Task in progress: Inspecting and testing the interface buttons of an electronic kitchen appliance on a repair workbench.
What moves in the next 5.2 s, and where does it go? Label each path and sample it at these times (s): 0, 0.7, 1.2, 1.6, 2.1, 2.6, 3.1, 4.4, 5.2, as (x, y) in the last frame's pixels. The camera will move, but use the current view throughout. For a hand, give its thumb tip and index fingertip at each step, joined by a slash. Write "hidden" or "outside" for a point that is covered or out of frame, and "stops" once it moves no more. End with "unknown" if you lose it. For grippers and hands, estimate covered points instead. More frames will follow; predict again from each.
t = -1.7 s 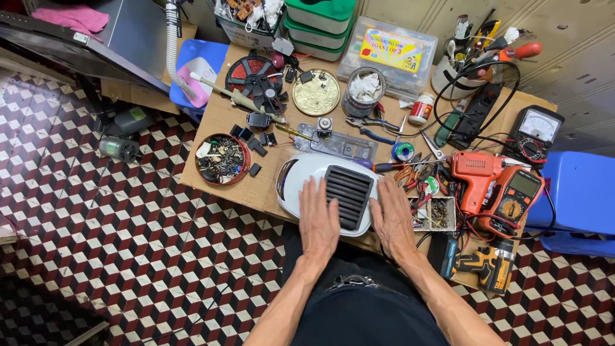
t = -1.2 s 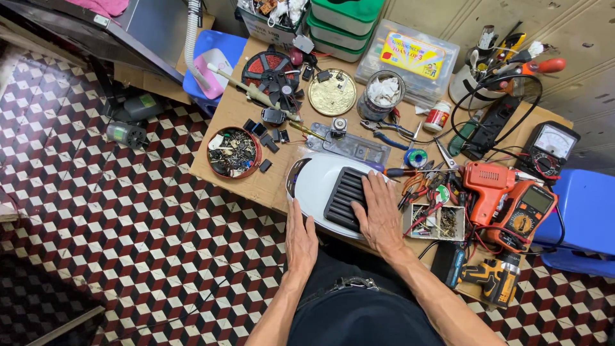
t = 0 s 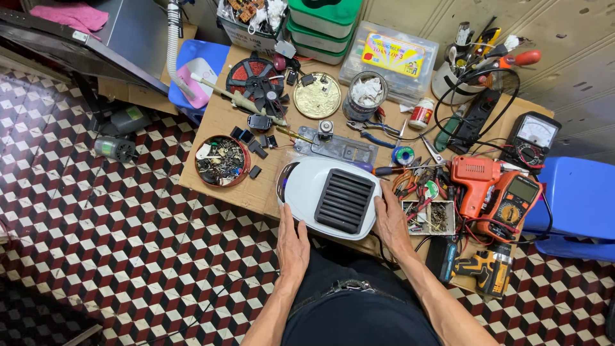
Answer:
left hand: (302, 222)/(284, 203) (302, 221)/(284, 203) (302, 220)/(284, 203) (303, 220)/(284, 202) (303, 220)/(285, 202) (303, 219)/(284, 201) (304, 215)/(288, 198) (362, 212)/(352, 182) (261, 179)/(269, 181)
right hand: (377, 197)/(382, 181) (377, 198)/(381, 181) (377, 196)/(378, 181) (378, 196)/(377, 182) (378, 197)/(380, 181) (378, 195)/(379, 180) (377, 196)/(376, 183) (379, 199)/(380, 185) (380, 210)/(384, 205)

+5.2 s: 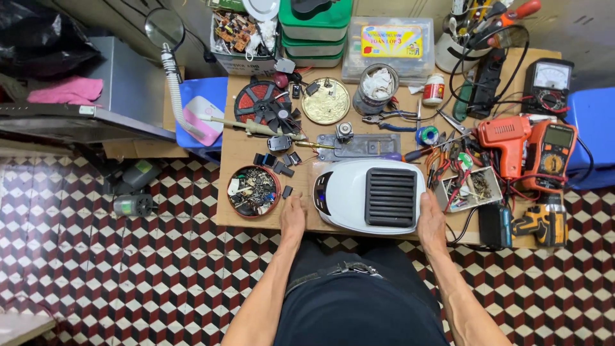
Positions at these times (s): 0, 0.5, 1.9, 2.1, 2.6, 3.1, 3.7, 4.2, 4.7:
left hand: (295, 197)/(301, 196) (301, 176)/(313, 181) (304, 180)/(315, 183) stops
right hand: (426, 194)/(425, 188) (416, 215)/(415, 206) (411, 216)/(413, 207) (411, 217)/(412, 207) (394, 202)/(418, 190) (347, 189)/(367, 168) (407, 204)/(431, 198) (403, 222)/(405, 214) (404, 223)/(412, 219)

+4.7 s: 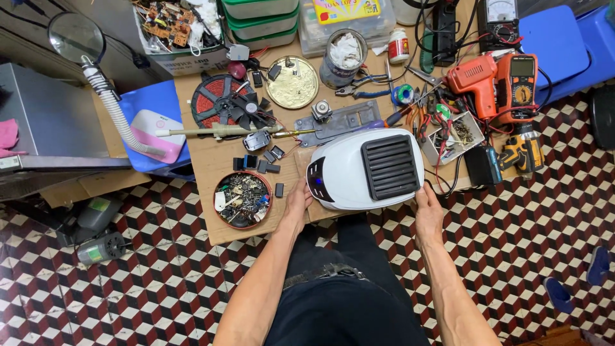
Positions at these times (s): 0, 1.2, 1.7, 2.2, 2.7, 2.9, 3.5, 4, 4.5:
left hand: (302, 177)/(311, 177) (300, 180)/(311, 178) (303, 176)/(303, 171) (416, 191)/(418, 159) (416, 187)/(424, 152) (414, 172)/(420, 139) (300, 168)/(305, 172) (310, 171)/(315, 176) (317, 177)/(325, 182)

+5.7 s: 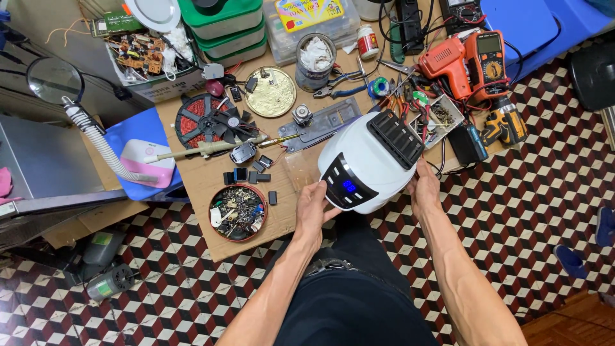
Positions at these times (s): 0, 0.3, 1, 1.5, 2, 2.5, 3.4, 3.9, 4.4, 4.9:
white appliance with black grille and button panel: (369, 162) (368, 163) (364, 166) (364, 166) (367, 162) (367, 161) (364, 159) (359, 163) (343, 167) (343, 167)
left hand: (322, 183)/(327, 185) (321, 184)/(328, 186) (315, 191)/(322, 190) (313, 190)/(320, 186) (313, 189)/(317, 178) (313, 190)/(320, 180) (309, 187)/(318, 178) (306, 189)/(314, 182) (286, 184)/(296, 183) (318, 172)/(303, 161)
right hand: (421, 159)/(411, 153) (422, 159)/(412, 156) (402, 117)/(411, 103) (425, 118)/(430, 105) (426, 160)/(416, 155) (414, 168)/(414, 154) (426, 136)/(433, 127) (384, 112)/(394, 98) (431, 155)/(424, 147) (432, 218)/(426, 220)

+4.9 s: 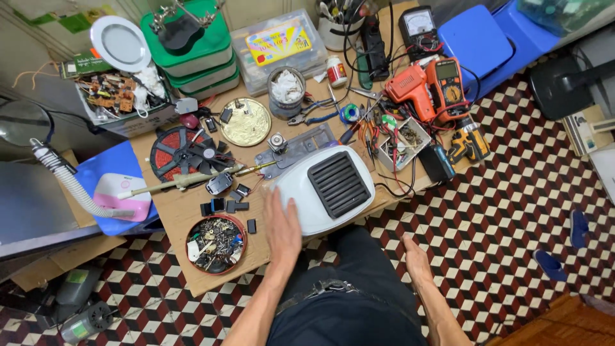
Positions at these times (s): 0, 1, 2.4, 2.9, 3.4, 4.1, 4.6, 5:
left hand: (290, 201)/(275, 190) (374, 175)/(345, 162) (258, 225)/(252, 213) (260, 228)/(254, 213) (260, 228)/(254, 210) (265, 228)/(263, 210) (257, 227)/(256, 216) (258, 238)/(257, 228)
right hand: (407, 236)/(403, 237) (418, 197)/(419, 201) (321, 180)/(333, 152) (317, 196)/(329, 166) (354, 209)/(371, 196) (373, 191)/(370, 182) (372, 193)/(371, 182) (378, 204)/(375, 198)

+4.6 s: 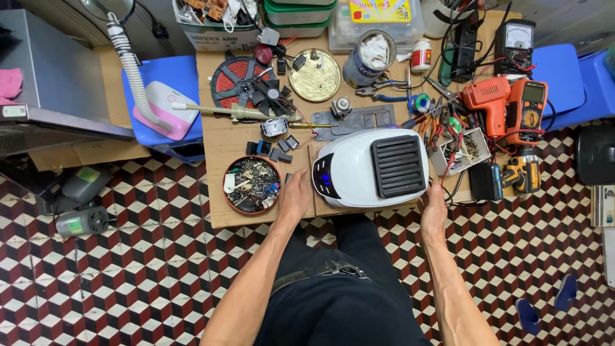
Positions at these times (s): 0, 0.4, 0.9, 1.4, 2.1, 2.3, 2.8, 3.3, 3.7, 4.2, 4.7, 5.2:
left hand: (303, 181)/(304, 170) (298, 193)/(297, 183) (294, 201)/(296, 190) (302, 192)/(303, 182) (310, 180)/(314, 178) (310, 177)/(317, 177) (318, 174)/(327, 176) (318, 173)/(327, 173) (316, 173)/(324, 173) (306, 172)/(317, 175) (406, 175)/(398, 140) (451, 196)/(448, 163)
right hand: (438, 186)/(432, 176) (431, 199)/(423, 194) (409, 212)/(398, 215) (403, 218)/(394, 221) (406, 168)/(428, 150) (407, 159)/(432, 141) (456, 143)/(459, 126) (487, 155)/(487, 138) (484, 167)/(496, 149) (395, 177)/(411, 148) (474, 230)/(449, 226) (509, 196)/(495, 190)

